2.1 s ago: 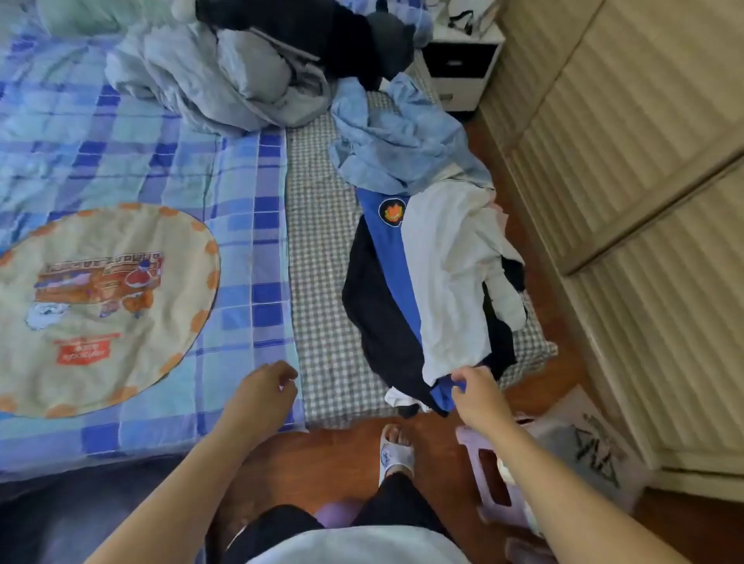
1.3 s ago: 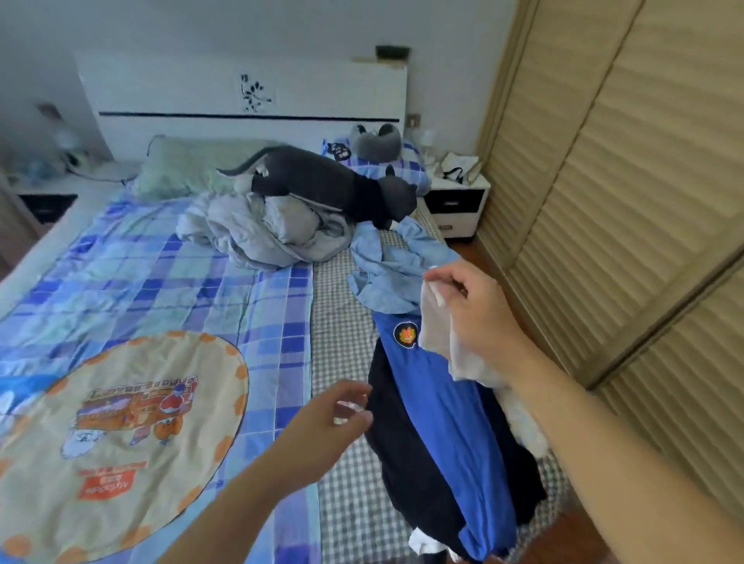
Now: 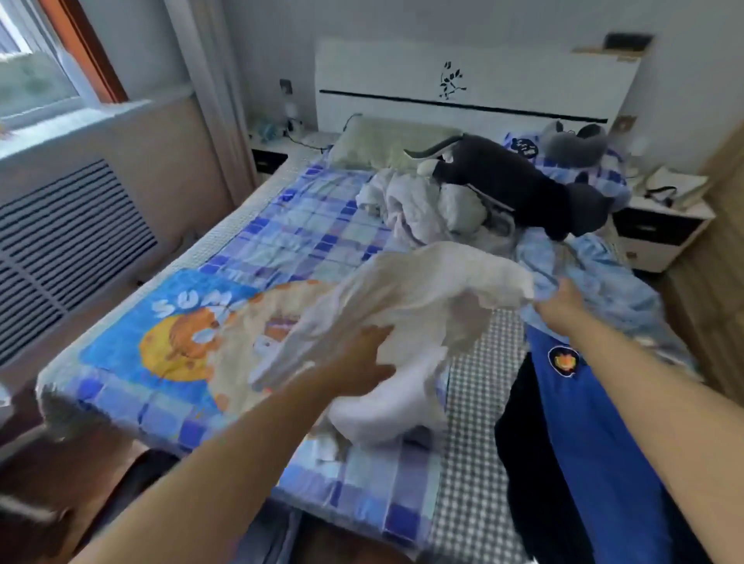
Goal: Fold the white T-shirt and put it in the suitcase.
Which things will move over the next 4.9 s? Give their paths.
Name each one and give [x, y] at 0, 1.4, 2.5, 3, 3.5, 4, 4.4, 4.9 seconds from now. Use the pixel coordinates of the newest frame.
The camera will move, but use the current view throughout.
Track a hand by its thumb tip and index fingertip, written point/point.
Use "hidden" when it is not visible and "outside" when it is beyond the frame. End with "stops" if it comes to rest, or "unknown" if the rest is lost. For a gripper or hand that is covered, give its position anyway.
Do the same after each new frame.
white T-shirt: [409, 320] [407, 397] [401, 451] [394, 349] [390, 483] [404, 362] [409, 71] [400, 304]
left hand: [388, 365]/[383, 320] [364, 383]/[382, 381] [425, 405]/[429, 401] [195, 272]/[204, 249] outside [230, 288]/[232, 280] outside [235, 352]/[248, 336]
right hand: [523, 296]/[539, 282] [465, 359]/[455, 366] [433, 398]/[426, 383] [498, 356]/[488, 359] [551, 561]/outside [533, 301]/[531, 295] outside [552, 344]/[544, 329]

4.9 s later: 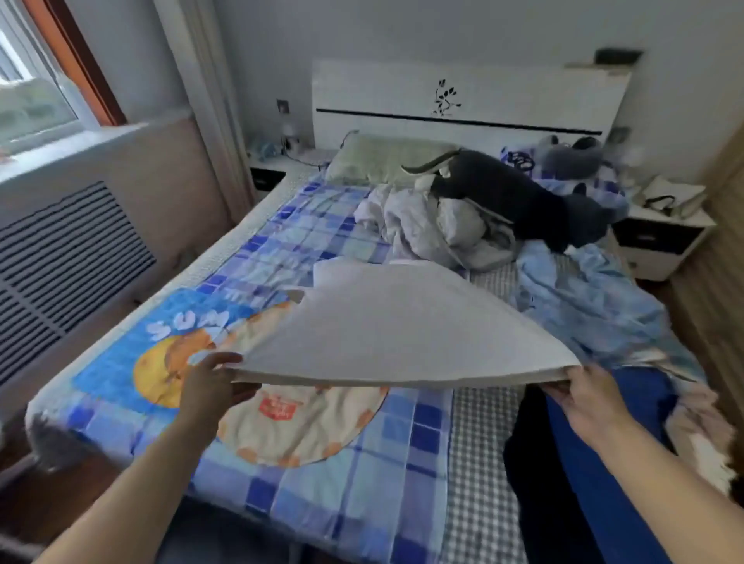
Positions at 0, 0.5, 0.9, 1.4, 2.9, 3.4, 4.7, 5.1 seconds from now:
white T-shirt: [401, 323] [396, 419] [388, 466] [376, 510] [378, 397] [365, 413] [374, 430] [390, 422]
left hand: [229, 381]/[242, 363] [282, 501]/[295, 481] [236, 499]/[250, 486] outside [283, 330]/[276, 345] [261, 370]/[259, 377] [287, 401]/[282, 396] [355, 391]/[347, 374]
right hand: [561, 366]/[552, 350] [511, 498]/[511, 472] [522, 503]/[504, 492] outside [416, 327]/[415, 316] [351, 376]/[360, 357] [410, 388]/[420, 368] [468, 376]/[472, 367]

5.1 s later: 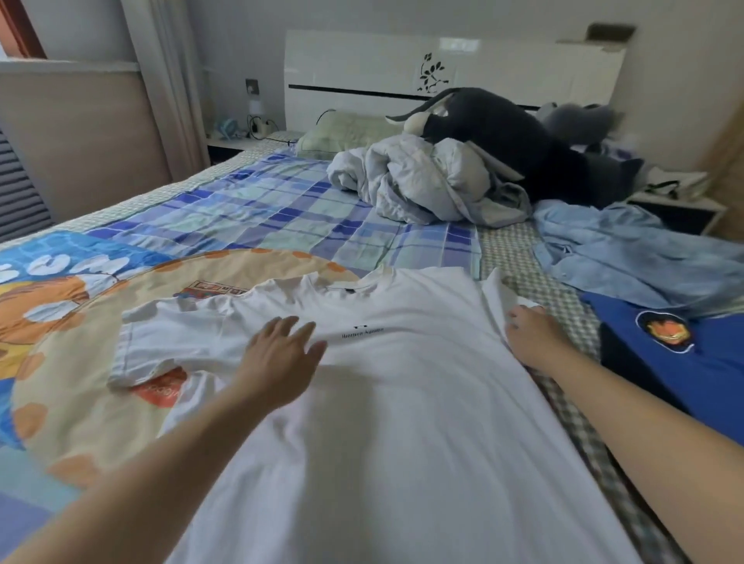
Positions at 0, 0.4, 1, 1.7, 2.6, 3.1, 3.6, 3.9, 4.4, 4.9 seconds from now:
white T-shirt: [378, 413] [379, 411] [369, 391] [368, 379] [386, 450] [366, 506] [368, 528] [378, 546] [369, 538] [354, 515]
left hand: [319, 341]/[308, 322] [346, 376]/[337, 346] [296, 283]/[295, 278] [389, 302]/[376, 275] [326, 549]/[319, 479] outside outside outside outside outside
right hand: [508, 323]/[511, 315] [496, 305]/[513, 305] [433, 274]/[433, 262] [491, 261]/[496, 256] [582, 415]/[577, 400] outside outside outside outside outside

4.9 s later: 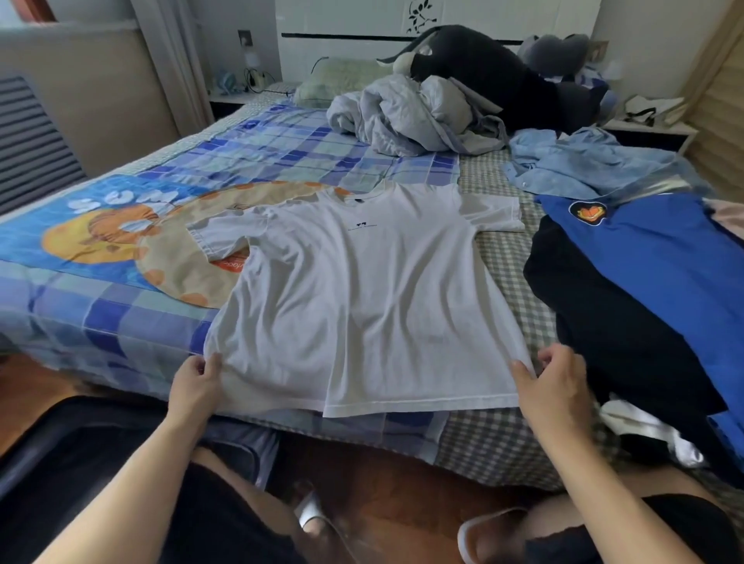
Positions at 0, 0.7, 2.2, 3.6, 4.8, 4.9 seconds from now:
white T-shirt: [363, 291] [359, 303] [353, 291] [357, 299] [305, 297] [308, 296]
left hand: [215, 352]/[216, 378] [178, 377]/[173, 391] [224, 233]/[207, 233] [366, 228]/[358, 230] [222, 317]/[202, 325] [223, 312]/[210, 330]
right hand: [519, 361]/[537, 359] [548, 368]/[545, 355] [451, 252]/[462, 236] [493, 314]/[506, 306] [387, 245]/[393, 240] [367, 232]/[372, 226]

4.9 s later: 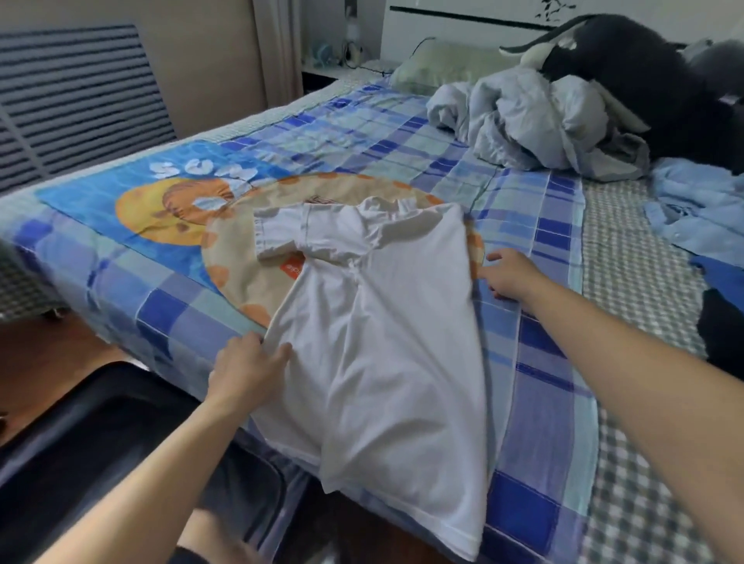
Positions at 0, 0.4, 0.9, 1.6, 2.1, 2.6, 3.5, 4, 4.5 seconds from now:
white T-shirt: [386, 340] [383, 320] [474, 299] [461, 250] [455, 199] outside [470, 319] [455, 324] [459, 327]
left hand: [287, 341]/[267, 357] [268, 317]/[264, 337] [417, 233]/[409, 231] [233, 174]/[248, 171] [224, 80]/[238, 98] outside [229, 326]/[224, 326] [219, 343]/[215, 334] [208, 342]/[210, 340]
right hand: [474, 273]/[479, 263] [443, 233]/[446, 227] [698, 285]/[710, 282] outside [707, 103]/[700, 103] outside [723, 376]/[720, 381] [684, 408]/[687, 401] [739, 379]/[719, 373]

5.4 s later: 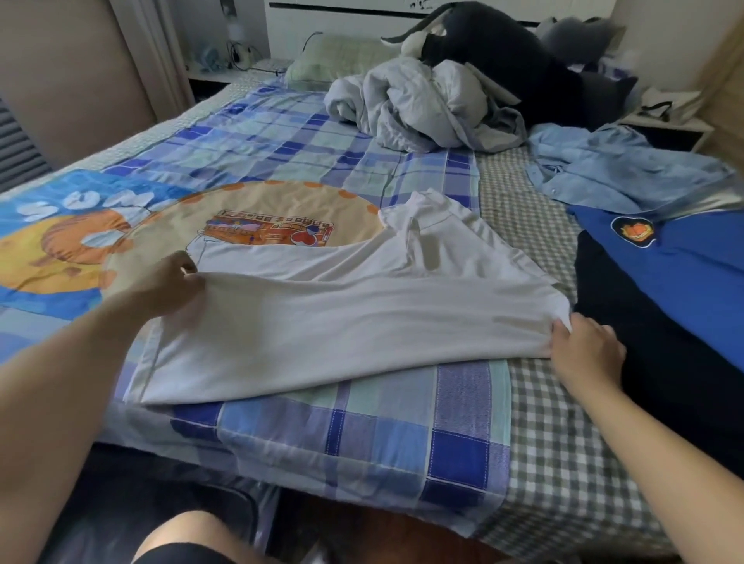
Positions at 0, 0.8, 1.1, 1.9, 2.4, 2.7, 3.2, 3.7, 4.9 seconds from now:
white T-shirt: [366, 305] [381, 308] [381, 331] [374, 336] [357, 336] [341, 338] [352, 324] [383, 313] [380, 306]
left hand: [206, 277]/[194, 278] [102, 372]/[106, 379] [145, 420]/[146, 432] [139, 412]/[120, 406] [196, 268]/[186, 250] [194, 244]/[187, 249] [260, 221]/[265, 216] [402, 256]/[404, 254] [400, 344]/[433, 344]
right hand: [562, 318]/[565, 337] [617, 306]/[607, 308] [598, 337]/[597, 346] [524, 310]/[533, 292] [454, 235]/[449, 223] [450, 222]/[472, 214] [454, 199]/[466, 194] [494, 228]/[495, 220] [560, 348]/[547, 353]

